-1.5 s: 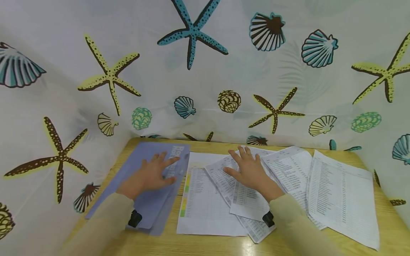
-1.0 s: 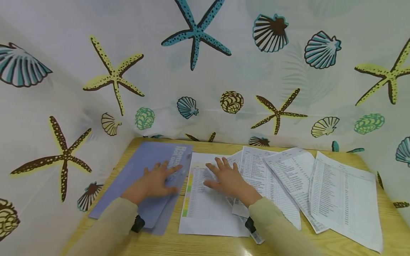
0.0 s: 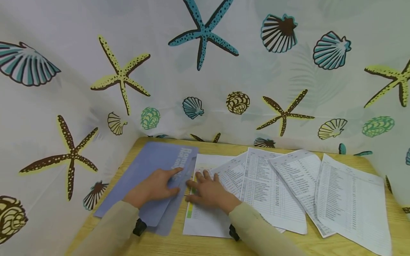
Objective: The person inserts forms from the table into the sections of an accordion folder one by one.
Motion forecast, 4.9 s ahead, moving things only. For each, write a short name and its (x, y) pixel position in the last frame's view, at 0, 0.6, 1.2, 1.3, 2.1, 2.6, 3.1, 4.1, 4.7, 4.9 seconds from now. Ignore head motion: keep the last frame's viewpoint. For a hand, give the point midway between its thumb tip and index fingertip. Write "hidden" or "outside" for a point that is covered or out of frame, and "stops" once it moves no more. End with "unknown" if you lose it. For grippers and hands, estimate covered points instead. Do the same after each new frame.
left hand: (174, 173) (173, 169) (167, 160) (165, 158) (155, 149) (152, 145) (147, 141) stops

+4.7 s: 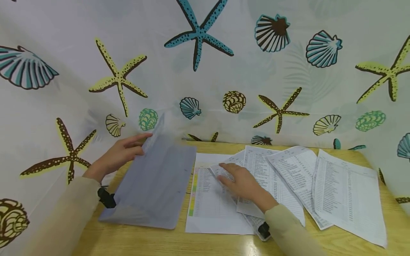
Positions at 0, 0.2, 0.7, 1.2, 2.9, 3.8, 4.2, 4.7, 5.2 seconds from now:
printed form with single list: (348, 195) (348, 195) (348, 195) (348, 195) (348, 195) (347, 194) (349, 193) (343, 188) (336, 181)
right hand: (207, 166) (228, 166) (270, 162) (308, 167) (358, 199) (351, 204) (355, 201) unknown

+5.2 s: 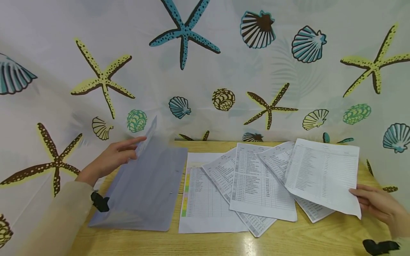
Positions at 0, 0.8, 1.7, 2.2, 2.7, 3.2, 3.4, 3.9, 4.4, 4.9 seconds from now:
translucent purple accordion folder: (140, 185) (140, 185) (141, 185) (140, 185) (141, 185) (141, 185) (141, 185) (139, 185) (135, 186) (129, 187)
printed form with single list: (324, 176) (298, 169) (262, 165) (243, 161) (226, 161) (209, 160) (201, 160) (184, 163) (173, 165) (163, 168)
right hand: (323, 180) (302, 172) (270, 164) (252, 160) (238, 159) (225, 157) (218, 156) (203, 156) (192, 155) (180, 156)

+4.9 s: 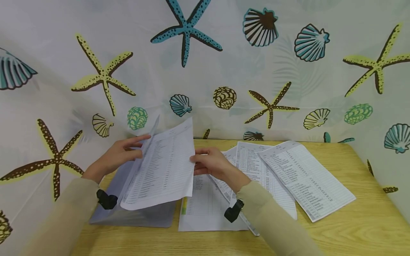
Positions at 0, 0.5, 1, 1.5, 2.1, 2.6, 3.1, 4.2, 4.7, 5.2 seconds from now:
printed form with single list: (163, 166) (164, 163) (160, 164) (159, 162) (157, 166) (153, 167) (149, 169) (144, 171) (141, 171) (140, 171)
right hand: (181, 154) (182, 149) (177, 148) (175, 145) (172, 151) (167, 153) (159, 156) (152, 158) (149, 159) (148, 161)

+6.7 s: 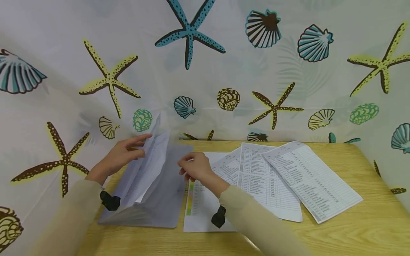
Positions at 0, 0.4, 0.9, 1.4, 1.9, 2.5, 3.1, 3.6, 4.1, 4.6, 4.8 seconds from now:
printed form with dense tables: (311, 180) (311, 180) (311, 180) (311, 180) (311, 180) (311, 180) (311, 180) (311, 180) (310, 180) (306, 181) (303, 180)
right hand: (172, 159) (199, 157) (231, 155) (259, 152) (288, 160) (316, 169) (329, 175) (331, 179) (327, 183) (322, 185) (314, 181)

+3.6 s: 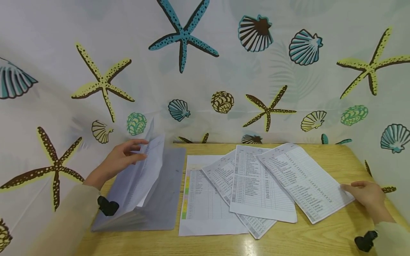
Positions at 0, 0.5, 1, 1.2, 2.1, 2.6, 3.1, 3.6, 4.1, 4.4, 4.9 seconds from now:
printed form with dense tables: (305, 181) (304, 180) (299, 182) (296, 181) (291, 176) (287, 175) (274, 177) (262, 173) (251, 176) (247, 176) (240, 172)
right hand: (324, 179) (320, 184) (316, 185) (308, 182) (296, 175) (288, 178) (277, 177) (267, 174) (258, 169) (253, 172) (246, 170)

